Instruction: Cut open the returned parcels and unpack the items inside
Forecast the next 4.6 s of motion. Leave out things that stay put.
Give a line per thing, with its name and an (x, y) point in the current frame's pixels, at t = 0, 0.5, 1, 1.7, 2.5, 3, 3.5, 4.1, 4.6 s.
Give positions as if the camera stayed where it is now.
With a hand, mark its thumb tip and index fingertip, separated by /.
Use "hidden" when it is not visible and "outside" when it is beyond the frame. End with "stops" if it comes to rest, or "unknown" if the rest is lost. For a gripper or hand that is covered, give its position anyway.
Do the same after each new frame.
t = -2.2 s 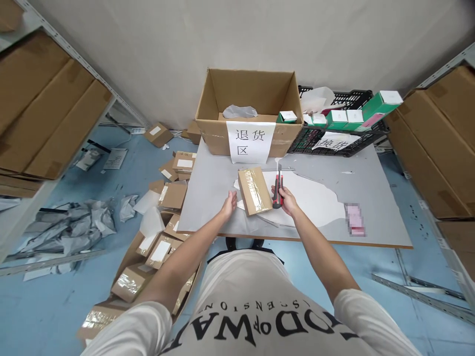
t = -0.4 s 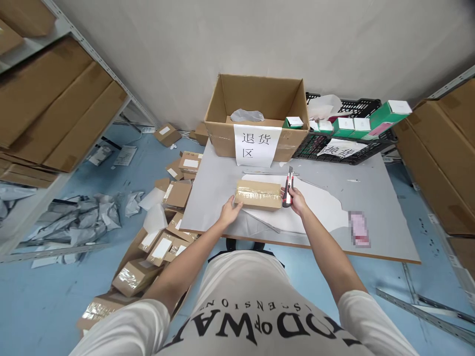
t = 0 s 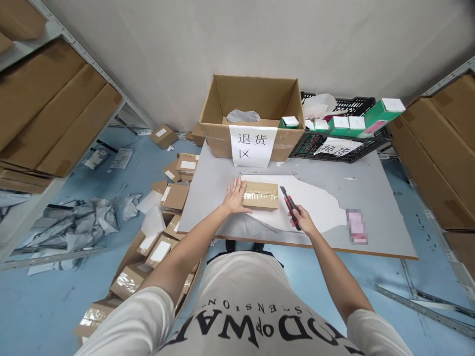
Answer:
red and black utility knife: (291, 209) (289, 213) (291, 207) (294, 220) (314, 213) (302, 209) (301, 208) (300, 199) (300, 199)
left hand: (252, 214)/(246, 182) (253, 212)/(246, 184) (253, 210)/(247, 183) (254, 208)/(246, 183) (252, 210)/(245, 183) (250, 207)/(246, 187) (251, 216)/(252, 196) (253, 221)/(254, 201) (252, 225)/(254, 201)
right hand: (292, 209)/(292, 209) (291, 213)/(290, 213) (289, 204)/(289, 205) (292, 217)/(291, 219) (312, 219)/(315, 216) (300, 220)/(307, 211) (295, 218)/(305, 210) (262, 195)/(261, 179) (262, 192)/(258, 185)

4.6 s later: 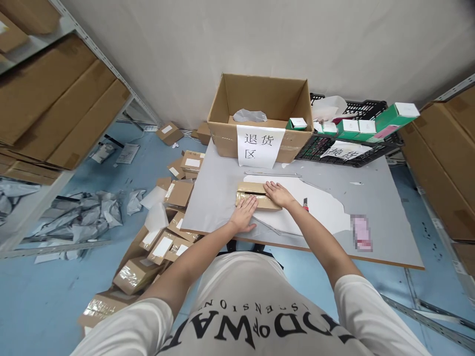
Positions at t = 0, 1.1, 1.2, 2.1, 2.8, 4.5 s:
left hand: (256, 226)/(258, 202) (252, 222)/(258, 202) (251, 218)/(258, 200) (229, 197)/(244, 183) (249, 202)/(240, 184) unknown
right hand: (267, 193)/(263, 186) (271, 173)/(275, 171) (273, 175)/(278, 168) (277, 221)/(270, 218) (271, 204)/(278, 199) (261, 205)/(260, 194)

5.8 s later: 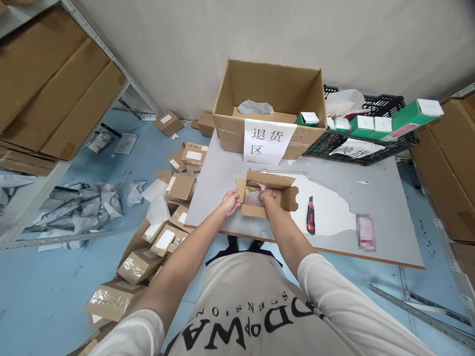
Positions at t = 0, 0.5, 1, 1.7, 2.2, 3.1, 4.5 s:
small taped cardboard box: (265, 196) (263, 196) (266, 200) (271, 206) (296, 226) stops
white foam sleeve: hidden hidden (258, 195) (279, 189) (291, 208) (280, 215) (263, 185)
flat orange printed packet: hidden hidden hidden (275, 193) (286, 210) (274, 229) (307, 195)

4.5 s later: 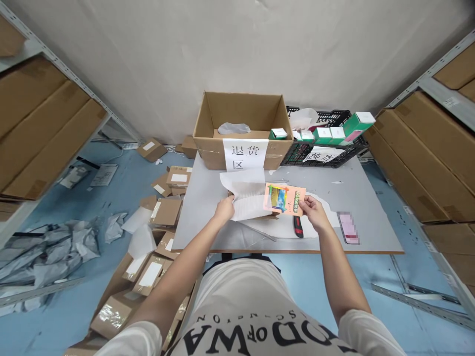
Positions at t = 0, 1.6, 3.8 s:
small taped cardboard box: (261, 215) (260, 198) (263, 181)
white foam sleeve: (246, 196) (249, 205) (245, 206)
flat orange printed packet: (284, 199) (306, 179) (307, 126)
left hand: (230, 206)/(236, 201) (253, 208)/(244, 213) (231, 213)/(218, 205)
right hand: (299, 201)/(299, 201) (315, 189)/(316, 191) (308, 138)/(306, 143)

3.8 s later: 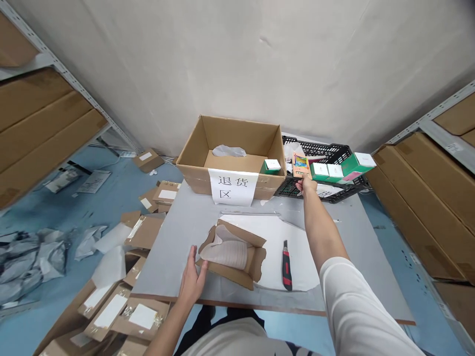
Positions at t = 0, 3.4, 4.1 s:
left hand: (205, 261)/(192, 246) (92, 353)/outside outside
right hand: (304, 173)/(302, 178) (189, 256)/(188, 244) (103, 335)/(107, 311)

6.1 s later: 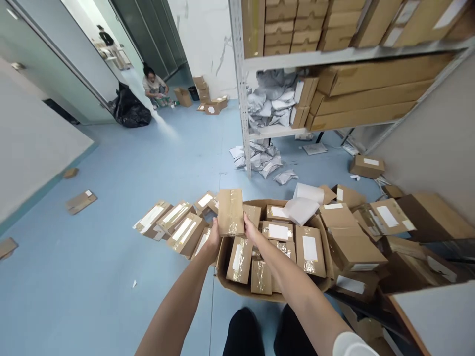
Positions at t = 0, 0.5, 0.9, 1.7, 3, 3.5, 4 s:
cardboard parcel with shiny tape: (252, 220) (323, 223) outside hidden hidden hidden hidden

